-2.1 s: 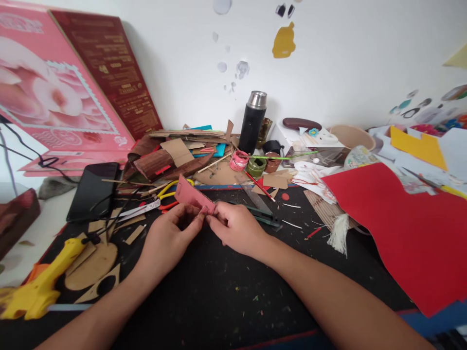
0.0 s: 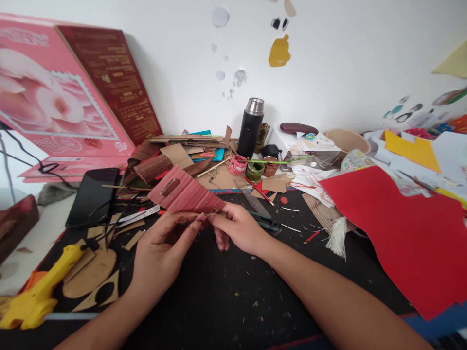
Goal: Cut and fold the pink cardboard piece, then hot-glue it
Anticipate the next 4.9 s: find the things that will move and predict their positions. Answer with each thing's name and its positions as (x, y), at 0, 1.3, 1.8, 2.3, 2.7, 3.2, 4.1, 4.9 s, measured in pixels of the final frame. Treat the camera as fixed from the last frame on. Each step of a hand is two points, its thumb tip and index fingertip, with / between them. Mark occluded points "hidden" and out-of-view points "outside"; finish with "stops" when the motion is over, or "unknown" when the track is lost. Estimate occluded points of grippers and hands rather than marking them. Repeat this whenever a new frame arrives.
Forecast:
small pink cardboard cutout: (191, 215) (185, 212) (180, 210) (172, 203) (202, 213) (206, 216) (194, 214) (197, 216)
left hand: (201, 221)/(201, 219) (199, 217)/(198, 214) (194, 212)/(194, 207) (183, 204)/(187, 203) (200, 217)/(199, 220) (205, 223)/(204, 224) (199, 213)/(198, 219) (204, 216)/(202, 222)
right hand: (202, 216)/(207, 220) (208, 209)/(212, 218) (204, 214)/(209, 220) (198, 223)/(204, 227) (210, 207)/(211, 209) (208, 209)/(210, 215) (196, 226)/(204, 233) (202, 221)/(205, 228)

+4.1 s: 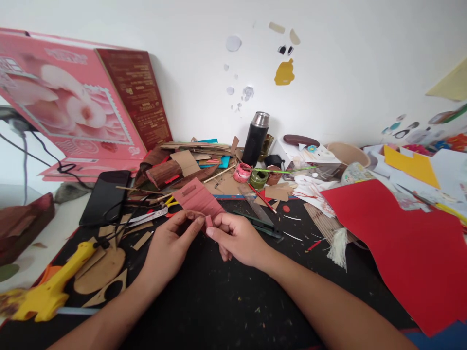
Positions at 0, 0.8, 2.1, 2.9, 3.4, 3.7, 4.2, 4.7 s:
pink corrugated cardboard panel: (198, 201) (200, 201) (203, 206) (213, 221) stops
small pink cardboard cutout: (202, 218) (204, 219) (206, 221) (219, 213) (210, 218) (210, 222) stops
left hand: (207, 217)/(205, 222) (212, 220)/(208, 226) (212, 223)/(207, 232) (212, 229)/(212, 219) (212, 225)/(209, 226) (214, 226)/(207, 231) (211, 220)/(206, 223) (212, 226)/(210, 226)
right hand: (203, 229)/(210, 236) (209, 225)/(211, 231) (209, 224)/(213, 229) (221, 209)/(221, 215) (211, 219)/(214, 225) (213, 216)/(215, 220) (213, 216)/(215, 221) (210, 220)/(213, 226)

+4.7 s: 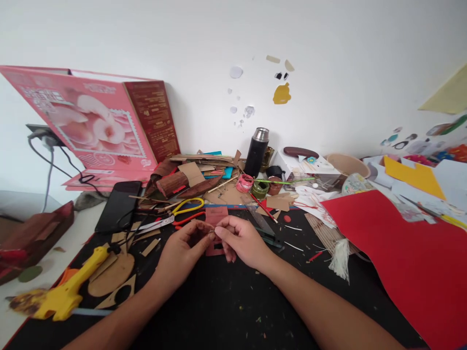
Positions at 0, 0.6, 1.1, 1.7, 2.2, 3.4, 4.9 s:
small pink cardboard cutout: (212, 229) (214, 228) (211, 228) (205, 227) (210, 236) (216, 247) hidden
yellow hot glue gun: (66, 293) (66, 293) (66, 293) (66, 293) (66, 293) (66, 293) (46, 298)
left hand: (215, 233)/(213, 234) (214, 231)/(211, 231) (214, 231)/(209, 228) (213, 230)/(210, 228) (220, 239)/(218, 239) (221, 251)/(224, 251) unknown
right hand: (213, 228)/(215, 234) (218, 221)/(218, 229) (216, 225)/(217, 236) (240, 215)/(241, 227) (265, 237)/(265, 230) (246, 234)/(247, 236) (69, 278)/(79, 268)

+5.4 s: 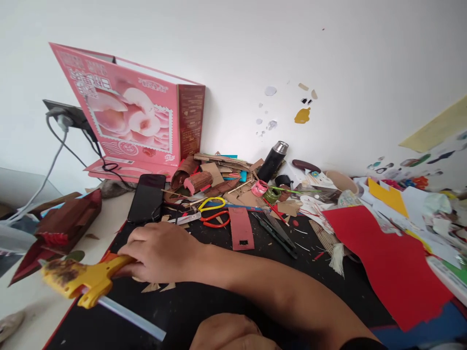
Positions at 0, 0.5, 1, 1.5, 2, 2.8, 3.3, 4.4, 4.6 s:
pink corrugated cardboard panel: (242, 228) (242, 228) (242, 228) (242, 228) (242, 228) (247, 244) (225, 194) (210, 200) (209, 199)
yellow hot glue gun: (88, 278) (207, 208) (253, 206) (281, 201) (283, 205) (276, 208) (274, 209) (262, 217) (266, 214)
right hand: (111, 275)/(124, 257) (208, 218)/(199, 228) (250, 215)/(236, 225) (274, 214)/(252, 217) (274, 213)/(253, 219) (269, 214)/(248, 216) (268, 215)/(251, 222) (261, 220)/(237, 240) (263, 217)/(246, 234)

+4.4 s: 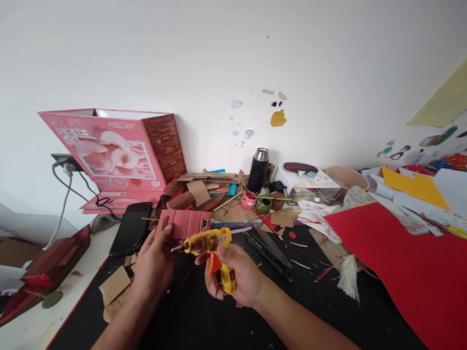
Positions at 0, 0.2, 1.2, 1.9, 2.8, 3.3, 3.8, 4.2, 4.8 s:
pink corrugated cardboard panel: (185, 224) (182, 223) (187, 222) (182, 223) (174, 224) (175, 226) stops
yellow hot glue gun: (212, 243) (220, 237) (206, 246) (208, 254) (219, 243) (231, 230) stops
right hand: (221, 243)/(200, 269) (226, 239)/(214, 260) (212, 250)/(185, 274) (210, 265)/(192, 281) (210, 252)/(214, 266) (222, 235)/(230, 256) (223, 235)/(230, 253) (224, 234)/(234, 257) (223, 234)/(234, 260)

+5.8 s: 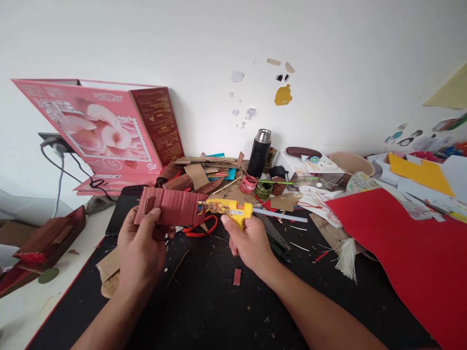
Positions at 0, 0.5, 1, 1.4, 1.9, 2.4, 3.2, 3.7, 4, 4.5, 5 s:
pink corrugated cardboard panel: (171, 207) (171, 208) (171, 207) (170, 206) (168, 206) (166, 205) (165, 205) (160, 203) (157, 202) (154, 202) (160, 201)
yellow hot glue gun: (231, 210) (231, 210) (229, 211) (228, 212) (227, 213) (224, 214) (222, 216) (223, 216) (225, 215) stops
right hand: (221, 215)/(234, 243) (222, 214)/(233, 242) (220, 217)/(233, 244) (219, 219)/(233, 245) (218, 220)/(230, 244) (217, 222)/(229, 244) (214, 224)/(226, 243) (216, 224)/(225, 243) (217, 223)/(225, 242) (223, 211)/(220, 226) (223, 209)/(218, 223)

